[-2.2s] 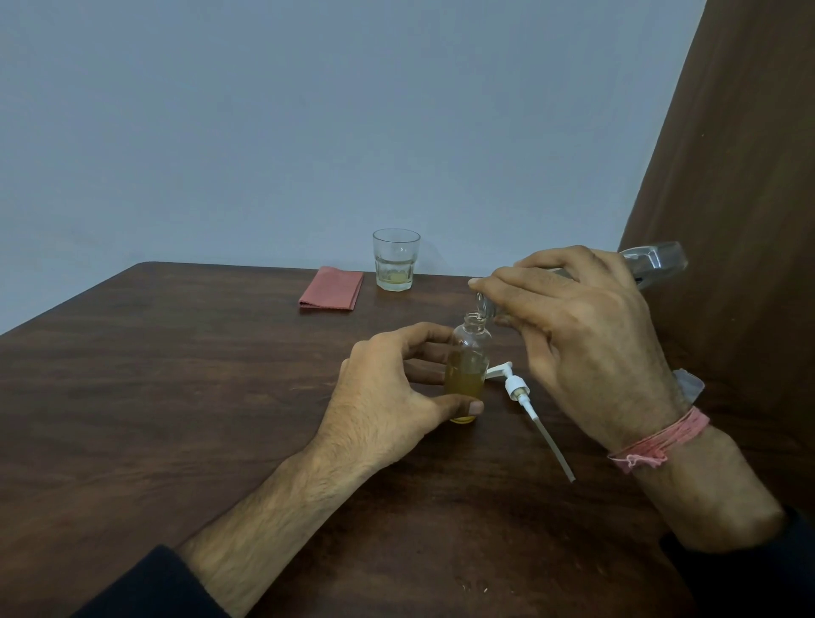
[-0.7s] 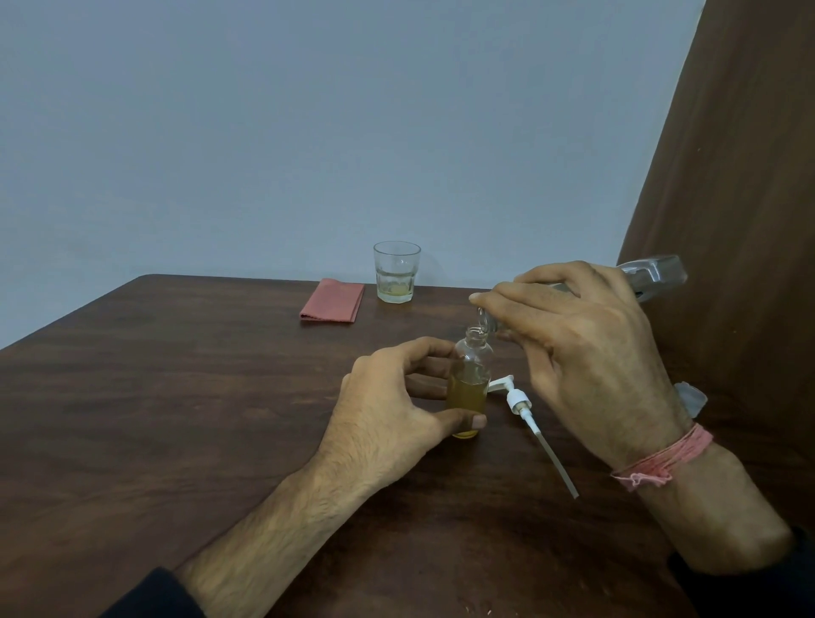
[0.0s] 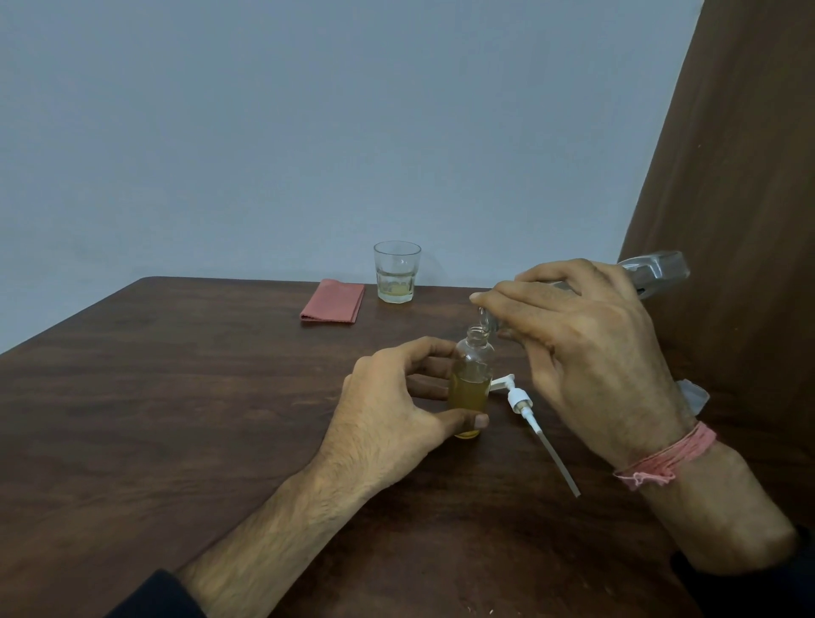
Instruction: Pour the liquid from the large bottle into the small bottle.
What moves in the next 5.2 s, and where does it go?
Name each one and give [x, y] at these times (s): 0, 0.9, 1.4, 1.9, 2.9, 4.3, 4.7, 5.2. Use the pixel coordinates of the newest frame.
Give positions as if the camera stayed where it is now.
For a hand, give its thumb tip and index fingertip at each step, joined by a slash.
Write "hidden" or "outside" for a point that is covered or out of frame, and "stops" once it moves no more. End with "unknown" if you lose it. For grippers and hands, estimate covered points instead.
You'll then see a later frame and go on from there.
large Listerine bottle: [585, 292] [584, 290] [586, 289] [585, 285] [589, 282] [589, 264] [588, 257] [589, 254]
right hand: [530, 331]/[490, 291] [531, 330]/[491, 293] [533, 330]/[491, 293] [535, 331]/[492, 294] [537, 325]/[490, 299] [536, 312]/[489, 297] stops

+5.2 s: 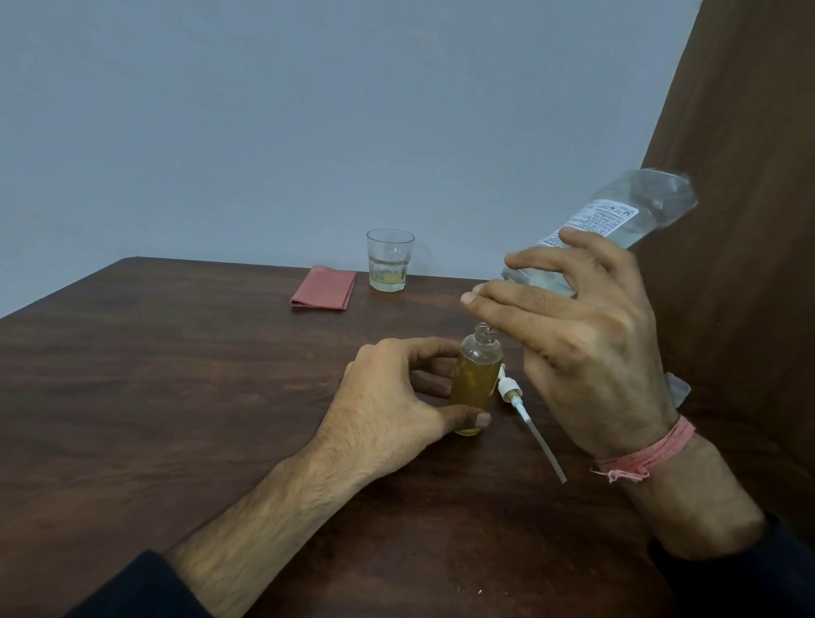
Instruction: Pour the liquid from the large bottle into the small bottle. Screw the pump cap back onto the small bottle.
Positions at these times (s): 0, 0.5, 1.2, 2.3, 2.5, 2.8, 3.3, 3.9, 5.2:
large Listerine bottle: [588, 245] [587, 248] [589, 295] [598, 348] [602, 349] [606, 347] [607, 350] [611, 351] [626, 336]
small clear bottle: [476, 380] [476, 381] [470, 374] [455, 363] [456, 364] [456, 364] [456, 364] [456, 365] [437, 355]
left hand: [493, 416]/[472, 352] [494, 418]/[473, 352] [486, 416]/[468, 334] [472, 405]/[454, 327] [472, 405]/[459, 334] [473, 406]/[454, 333] [472, 405]/[455, 336] [474, 405]/[457, 337] [450, 388]/[432, 334]
right hand: [533, 299]/[481, 289] [532, 302]/[482, 292] [522, 307]/[509, 262] [602, 274]/[595, 250] [605, 273]/[601, 252] [601, 269]/[604, 251] [586, 274]/[611, 246] [582, 266]/[596, 263] [480, 363]/[475, 329]

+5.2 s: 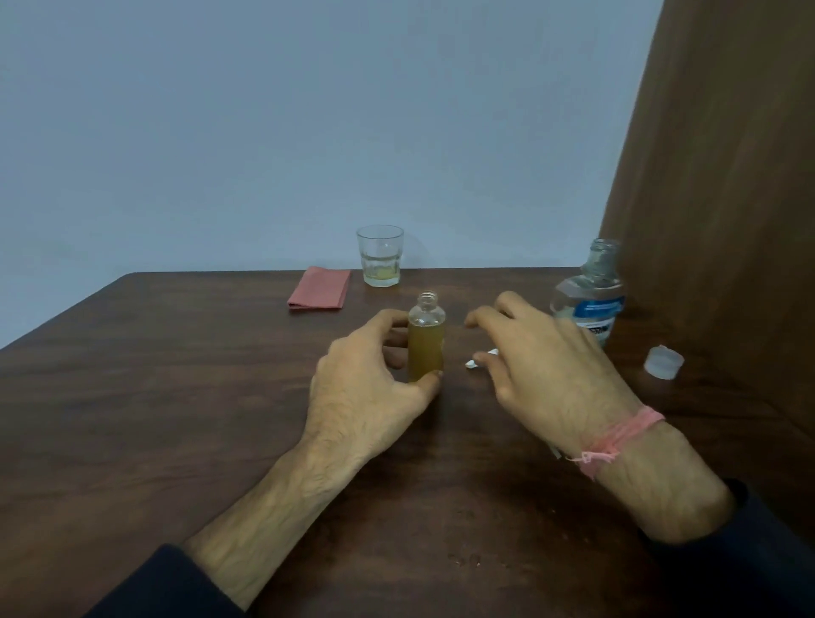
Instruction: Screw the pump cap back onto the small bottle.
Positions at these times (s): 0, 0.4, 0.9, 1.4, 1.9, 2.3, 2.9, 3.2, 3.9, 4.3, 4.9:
small clear bottle: [427, 344] [429, 346] [428, 347] [430, 346] [435, 348] [438, 350] stops
white pump cap with tube: [490, 366] [489, 368] [475, 363] [518, 243] [506, 246] [509, 243] [460, 298] [445, 303] stops
left hand: [441, 375]/[420, 325] [445, 377]/[428, 325] [453, 366]/[429, 320] [452, 372]/[435, 321] [456, 375]/[445, 320] [460, 379]/[450, 321] [470, 382]/[455, 328] [462, 372]/[446, 325] stops
right hand: [468, 349]/[461, 316] [490, 374]/[480, 350] [458, 360]/[457, 310] [511, 262]/[549, 205] [509, 266]/[545, 203] [509, 264]/[543, 199] [456, 317]/[463, 251] [447, 327]/[464, 250] [445, 329]/[453, 296] stops

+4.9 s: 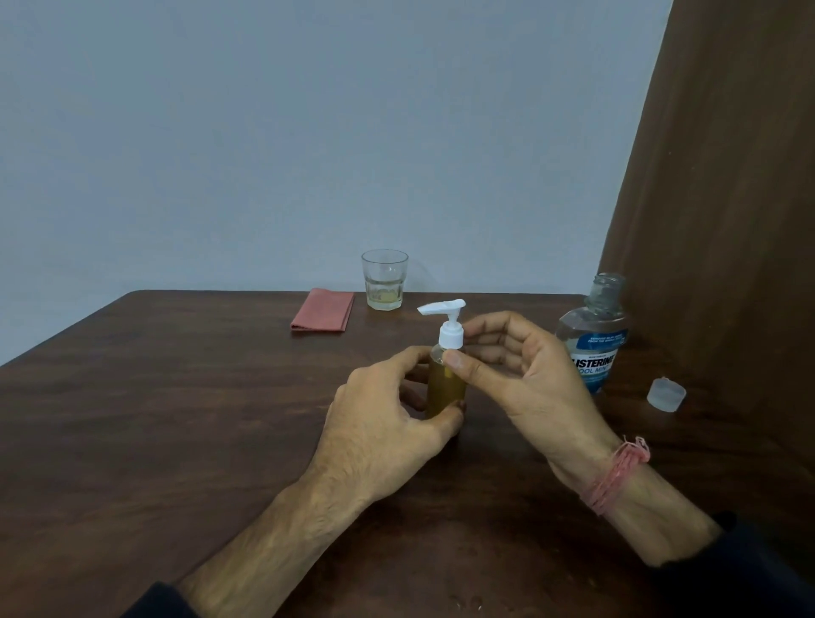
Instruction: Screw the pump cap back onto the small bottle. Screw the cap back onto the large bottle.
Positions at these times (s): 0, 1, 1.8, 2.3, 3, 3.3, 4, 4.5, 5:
large Listerine bottle: [593, 347] [593, 347] [593, 347] [593, 347] [593, 347] [581, 346] [574, 352] [564, 350] [567, 353]
small clear bottle: [447, 384] [456, 393] [430, 375] [422, 368] stops
white pump cap with tube: [451, 335] [461, 340] [430, 325] [421, 319] stops
translucent bottle cap: [666, 394] [666, 394] [666, 394] [666, 394] [659, 379] [632, 329] [642, 279] [612, 289] [609, 283]
left hand: [467, 406]/[455, 353] [479, 397]/[459, 361] [451, 385]/[428, 333] [456, 374]/[383, 292] [602, 402]/[536, 329] [577, 363]/[546, 327] [547, 369]/[541, 319] [543, 368]/[535, 325] [552, 366]/[538, 323]
right hand: [454, 361]/[459, 327] [461, 350]/[454, 331] [459, 335]/[468, 309] [723, 266]/[718, 267] [638, 393]/[635, 377] [618, 325]/[636, 320] [646, 282]/[632, 269] [615, 294]/[607, 271] [626, 283]/[607, 265]

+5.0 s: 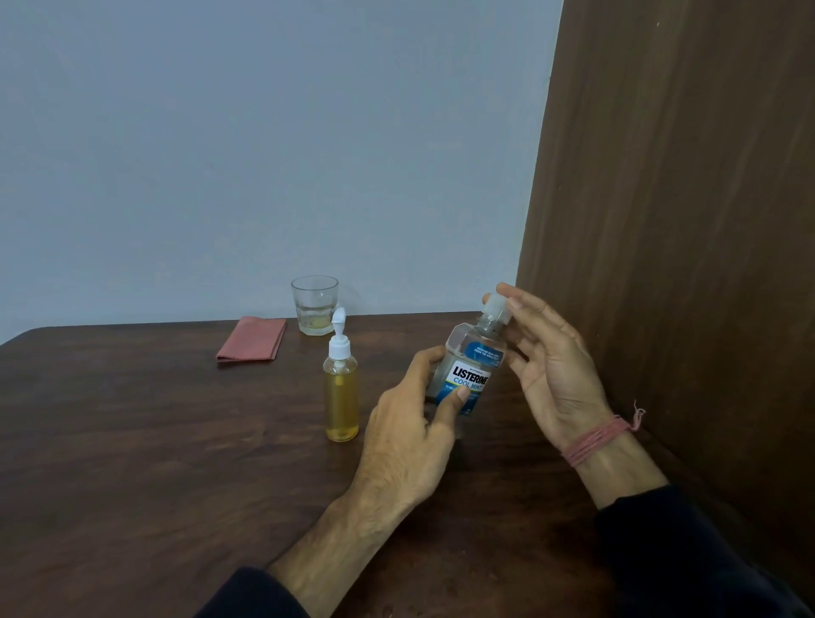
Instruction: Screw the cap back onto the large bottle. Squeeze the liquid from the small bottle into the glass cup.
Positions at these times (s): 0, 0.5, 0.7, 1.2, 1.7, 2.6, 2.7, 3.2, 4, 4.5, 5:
large Listerine bottle: [467, 371] [471, 373] [465, 371] [470, 373] [471, 375] [485, 365] [492, 362] stops
small clear bottle: [341, 394] [341, 394] [341, 394] [341, 394] [341, 394] [341, 394] [341, 394] [341, 394] [384, 390] [380, 379] [388, 386]
white pump cap with tube: [339, 347] [339, 347] [339, 347] [339, 347] [339, 347] [339, 347] [339, 347] [339, 347] [385, 342] [382, 336] [391, 347]
left hand: [461, 383]/[448, 344] [468, 389]/[455, 343] [462, 384]/[447, 343] [468, 390]/[456, 348] [471, 395]/[452, 349] [455, 403]/[433, 367] [449, 407]/[422, 400] [360, 404]/[305, 363] [334, 421]/[350, 369] [338, 326]/[281, 291] [344, 334]/[314, 306]
right hand: [513, 306]/[500, 291] [511, 303]/[501, 291] [510, 305]/[497, 292] [505, 310]/[494, 289] [495, 312]/[498, 292] [454, 372]/[488, 324] [459, 370]/[495, 323] [472, 325]/[545, 289] [370, 393]/[388, 307] [359, 385]/[385, 306] [367, 387]/[391, 317]

